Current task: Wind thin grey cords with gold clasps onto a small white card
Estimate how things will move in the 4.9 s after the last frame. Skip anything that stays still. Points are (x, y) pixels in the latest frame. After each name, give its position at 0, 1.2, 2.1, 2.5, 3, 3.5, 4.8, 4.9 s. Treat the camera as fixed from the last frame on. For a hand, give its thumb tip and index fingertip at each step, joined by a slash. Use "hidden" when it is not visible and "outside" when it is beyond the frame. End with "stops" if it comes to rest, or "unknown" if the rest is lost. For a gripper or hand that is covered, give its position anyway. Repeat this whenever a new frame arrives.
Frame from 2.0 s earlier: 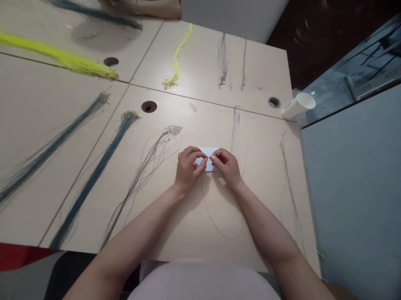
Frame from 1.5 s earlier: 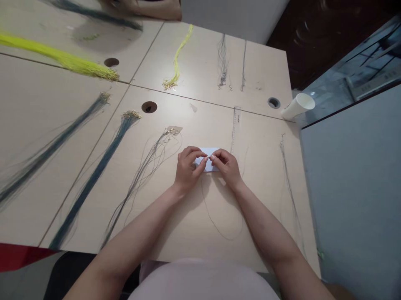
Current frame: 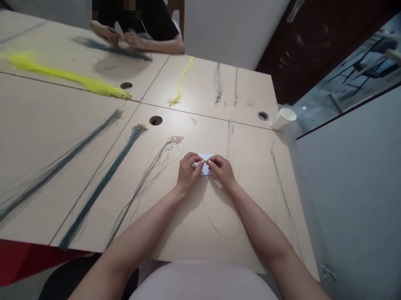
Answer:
thin grey cord with gold clasp: (218, 232) (218, 224) (218, 221) (217, 219) (217, 220) (217, 220) (217, 218) (223, 209)
clear plastic ruler: (231, 146) (229, 150) (247, 162) (243, 161) (243, 162) (244, 163) (251, 157) (254, 149)
left hand: (204, 162)/(203, 164) (197, 158)/(196, 162) stops
right hand: (209, 162)/(208, 165) (230, 168)/(231, 159) (223, 162)/(225, 164) (219, 163)/(220, 166) (219, 164)/(221, 166) (219, 164)/(221, 166) (222, 163)/(224, 166) (224, 165)/(226, 166)

